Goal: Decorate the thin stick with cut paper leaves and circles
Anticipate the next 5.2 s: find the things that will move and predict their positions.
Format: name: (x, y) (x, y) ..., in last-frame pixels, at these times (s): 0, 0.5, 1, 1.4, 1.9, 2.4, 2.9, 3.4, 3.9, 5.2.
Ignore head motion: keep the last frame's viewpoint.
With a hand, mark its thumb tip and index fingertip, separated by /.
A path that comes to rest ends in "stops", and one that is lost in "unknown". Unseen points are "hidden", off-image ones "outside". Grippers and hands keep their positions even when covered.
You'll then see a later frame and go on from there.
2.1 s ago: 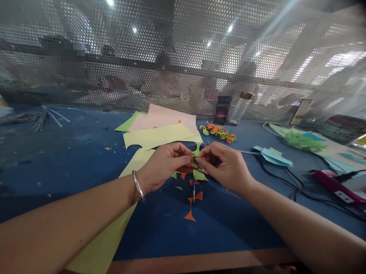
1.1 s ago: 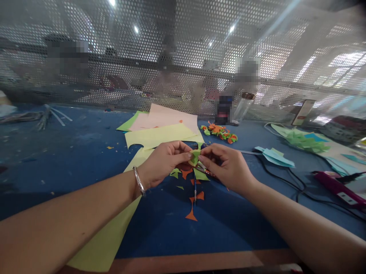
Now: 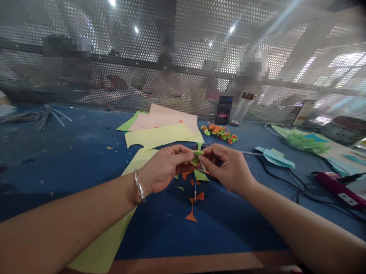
small green paper leaf: (196, 157) (195, 155) (194, 154) (199, 154) (189, 144) (185, 141) (185, 140) (187, 138) (189, 140) (184, 140)
blue hot glue gun: (204, 147) (204, 147) (204, 147) (204, 147) (214, 148) (214, 145) (225, 128) (223, 128) (218, 133) (218, 132)
left hand: (198, 154)/(193, 156) (198, 156)/(193, 159) (199, 157)/(194, 159) (202, 156)/(199, 162) (187, 146)/(186, 149) (183, 141)/(183, 142) (183, 141)/(184, 141) (184, 141)/(183, 144) (186, 143)/(189, 144) (181, 143)/(181, 143)
right hand: (200, 159)/(201, 162) (201, 159)/(201, 161) (202, 154)/(201, 161) (202, 152)/(206, 161) (218, 150)/(223, 153) (217, 150)/(222, 151) (221, 133)/(225, 137) (214, 139)/(219, 144) (211, 144)/(213, 150) (211, 144)/(217, 151)

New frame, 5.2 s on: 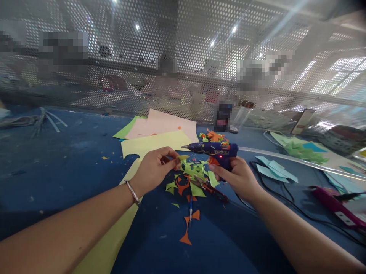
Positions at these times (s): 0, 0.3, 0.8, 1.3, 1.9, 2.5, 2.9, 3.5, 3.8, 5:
small green paper leaf: (182, 158) (180, 154) (179, 153) (179, 152) (179, 152) (179, 150) (181, 155) (190, 170) (188, 164) (185, 158)
blue hot glue gun: (217, 151) (218, 154) (215, 157) (215, 157) (217, 156) (219, 150) (217, 157) (213, 169) stops
left hand: (179, 161)/(179, 162) (182, 158)/(177, 158) (181, 156)/(177, 157) (180, 158)/(176, 157) (181, 155)/(176, 155) (180, 154)/(175, 156) (181, 161)/(178, 163) (191, 174)/(190, 175) (188, 168)/(184, 168) (184, 164)/(182, 162)
right hand: (209, 165)/(216, 172) (210, 166)/(214, 173) (209, 168)/(218, 178) (210, 168)/(222, 178) (211, 167)/(224, 179) (211, 161)/(222, 177) (211, 159)/(215, 170) (199, 175)/(197, 173) (206, 175)/(205, 177) (201, 201)/(204, 194)

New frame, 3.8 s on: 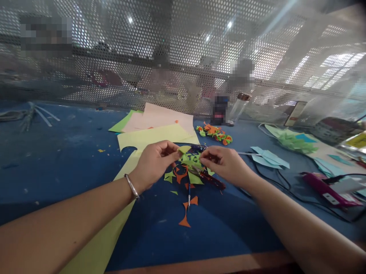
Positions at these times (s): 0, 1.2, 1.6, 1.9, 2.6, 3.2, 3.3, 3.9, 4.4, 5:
small green paper leaf: (184, 150) (181, 145) (180, 144) (173, 138) (170, 137) (171, 136) (170, 136) (172, 137) (179, 147) (183, 150)
brown paper circle: hidden hidden hidden hidden hidden hidden hidden (184, 140) (182, 146) (194, 139)
large green paper scrap: (194, 179) (194, 179) (189, 169) (180, 180) (183, 188) stops
left hand: (184, 154)/(181, 154) (180, 150)/(179, 148) (180, 148)/(178, 147) (174, 140)/(171, 141) (169, 139)/(167, 138) (169, 139)/(167, 139) (169, 140)/(167, 139) (172, 141)/(169, 141) (181, 149)/(178, 150) (182, 154)/(182, 154)
right hand: (202, 161)/(201, 163) (197, 186)/(201, 179) (198, 171)/(197, 173) (188, 191)/(186, 190) (171, 158)/(171, 156) (172, 158)/(174, 154) (171, 159)/(172, 154) (185, 137)/(187, 138) (188, 147)/(188, 148) (199, 141)/(199, 143)

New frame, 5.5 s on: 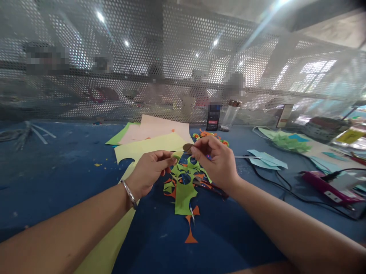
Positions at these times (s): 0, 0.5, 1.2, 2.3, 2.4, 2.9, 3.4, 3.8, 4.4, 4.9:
small green paper leaf: (178, 155) (181, 162) (177, 155) (179, 157) stops
brown paper circle: (188, 147) (184, 155) (179, 160) (179, 159) (180, 159) hidden hidden hidden hidden hidden
left hand: (179, 162)/(177, 160) (185, 168)/(185, 164) (181, 159)/(180, 155) (179, 159)/(180, 155) (180, 158)/(180, 156) (183, 157)/(180, 157) (181, 157)/(179, 155) (180, 154)/(180, 150) (181, 156)/(182, 151) (183, 157)/(185, 152)
right hand: (194, 150)/(195, 150) (188, 155)/(191, 156) (180, 164)/(178, 165) (187, 160)/(181, 158) (187, 161)/(181, 159) (187, 162)/(184, 162) (185, 163)/(184, 163) stops

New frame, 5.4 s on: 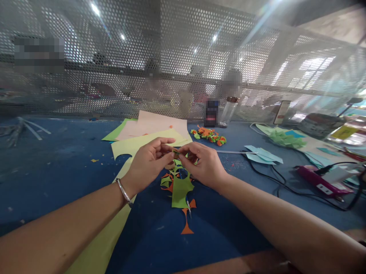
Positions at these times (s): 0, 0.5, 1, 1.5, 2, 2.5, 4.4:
left hand: (178, 154)/(176, 142) (178, 155)/(174, 141) (180, 156)/(181, 145) (181, 155)/(181, 145) (179, 156)/(180, 145) (177, 156)/(180, 151) unknown
right hand: (182, 157)/(179, 155) (182, 156)/(180, 156) (183, 154)/(181, 155) (183, 154)/(182, 155) (184, 154)/(181, 155) (181, 158)/(178, 156) (233, 111)/(225, 122)

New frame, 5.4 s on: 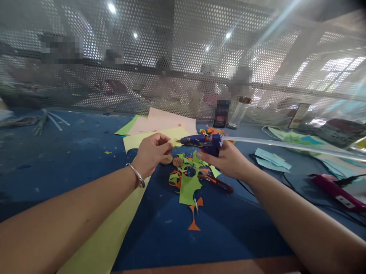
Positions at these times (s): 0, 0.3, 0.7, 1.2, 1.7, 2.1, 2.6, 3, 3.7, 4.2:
small green paper leaf: (176, 143) (177, 146) (178, 146) (178, 147) (178, 147) (178, 148) (178, 147) (180, 148) (184, 151) (191, 154)
blue hot glue gun: (206, 142) (204, 144) (204, 144) (204, 145) (204, 145) (204, 145) (204, 144) (208, 138) (211, 153) hidden
right hand: (198, 154)/(196, 150) (197, 154)/(199, 153) (197, 154)/(197, 152) (197, 154)/(196, 150) (198, 154)/(197, 152) (198, 154)/(196, 150) (198, 154)/(196, 150) (201, 149)/(205, 154) (207, 148)/(219, 158) (196, 156)/(196, 161)

